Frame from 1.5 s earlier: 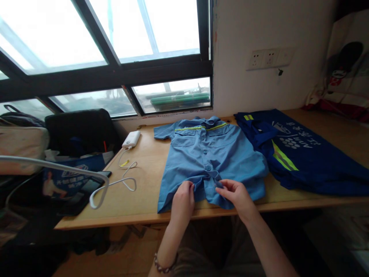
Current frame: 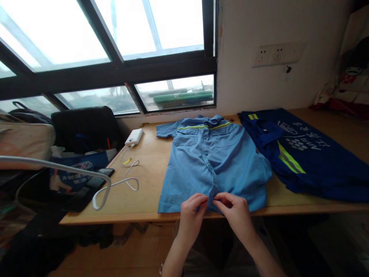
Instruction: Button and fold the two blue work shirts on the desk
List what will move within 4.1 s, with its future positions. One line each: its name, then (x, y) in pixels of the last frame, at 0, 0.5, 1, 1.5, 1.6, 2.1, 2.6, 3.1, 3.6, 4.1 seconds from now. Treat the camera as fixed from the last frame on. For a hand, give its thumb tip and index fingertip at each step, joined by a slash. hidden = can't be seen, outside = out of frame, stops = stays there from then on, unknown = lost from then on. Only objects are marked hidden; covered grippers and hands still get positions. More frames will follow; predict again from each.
light blue work shirt: (211, 161) (211, 162) (210, 162) (210, 161) (209, 162) (208, 161) (207, 160) (210, 162) (208, 170) (208, 173)
left hand: (207, 201)/(212, 203) (209, 201)/(207, 202) (205, 199)/(198, 199) (203, 206)/(199, 198) (189, 208)/(187, 195) (163, 206)/(166, 196) (149, 192)/(155, 187) (162, 196)/(161, 194) unknown
right hand: (214, 200)/(214, 201) (214, 202)/(215, 209) (209, 200)/(210, 205) (217, 195)/(222, 205) (234, 201)/(235, 199) (247, 198)/(247, 196) (273, 183)/(275, 172) (299, 181)/(298, 165) (317, 215)/(297, 195) (263, 172)/(256, 162)

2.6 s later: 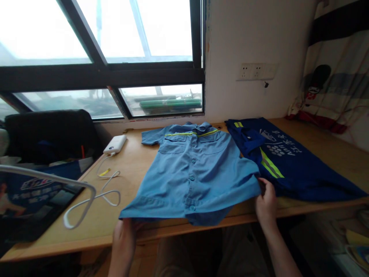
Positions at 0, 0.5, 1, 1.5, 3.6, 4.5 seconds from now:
light blue work shirt: (195, 169) (198, 171) (196, 179) (196, 183) (192, 174) (193, 177)
left hand: (129, 210)/(137, 201) (145, 212)/(144, 210) unknown
right hand: (257, 189)/(258, 179) (278, 187)/(277, 172) (296, 218)/(278, 200) (248, 180)/(241, 170) (213, 137)/(216, 135) (222, 132)/(222, 135)

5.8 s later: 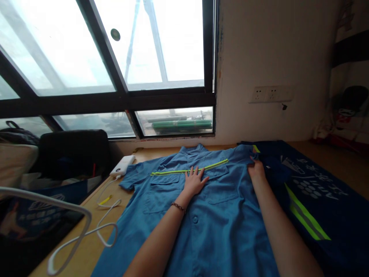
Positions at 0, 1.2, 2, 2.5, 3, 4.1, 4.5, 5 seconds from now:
left hand: (208, 178)/(205, 168) (184, 161)/(183, 159) (128, 172)/(125, 174) (156, 160)/(157, 163) (177, 177)/(170, 167) (178, 170)/(175, 166) (166, 184)/(165, 178) (168, 189)/(173, 187)
right hand: (249, 158)/(245, 155) (215, 175)/(218, 166) (215, 174)/(218, 167) (215, 174)/(218, 167) (214, 175)/(218, 167) (215, 177)/(216, 169) stops

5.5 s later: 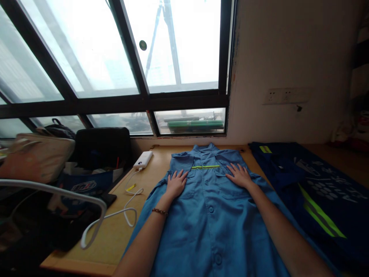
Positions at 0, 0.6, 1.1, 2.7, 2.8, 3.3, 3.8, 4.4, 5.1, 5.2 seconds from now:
light blue work shirt: (211, 211) (211, 211) (211, 211) (225, 191) (225, 196) (226, 206) (225, 214) (225, 216) stops
left hand: (187, 179)/(188, 172) (187, 179)/(190, 175) (189, 161)/(187, 158) (186, 145)/(184, 140) (184, 155)/(183, 147) (179, 199)/(185, 197) (158, 228)/(171, 218) (148, 241)/(161, 227) (152, 247)/(147, 236) (162, 244)/(158, 232)
right hand: (227, 175)/(228, 166) (227, 176)/(228, 167) (227, 176)/(228, 166) (263, 141)/(263, 132) (268, 156)/(265, 145) (283, 216)/(274, 216) (316, 268)/(294, 263) outside/(304, 259) (313, 265)/(316, 247) (315, 264)/(314, 244)

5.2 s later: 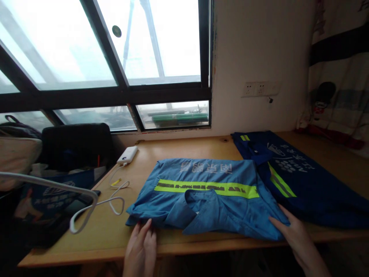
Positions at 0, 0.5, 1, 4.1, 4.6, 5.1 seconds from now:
light blue work shirt: (206, 196) (212, 206) (219, 206) (297, 171) (283, 164) (272, 157)
left hand: (148, 223)/(145, 214) (139, 204)/(142, 202) (164, 187)/(150, 179) (255, 159)/(244, 152) unknown
right hand: (270, 215)/(273, 204) (281, 246)/(267, 227) (271, 238)/(258, 226) unknown

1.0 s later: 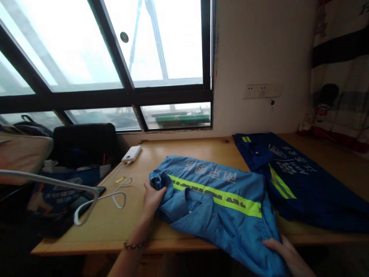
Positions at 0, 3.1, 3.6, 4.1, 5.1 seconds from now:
light blue work shirt: (216, 202) (295, 172) (282, 164) (272, 158) (283, 167)
left hand: (165, 184)/(152, 176) (255, 160)/(245, 153) unknown

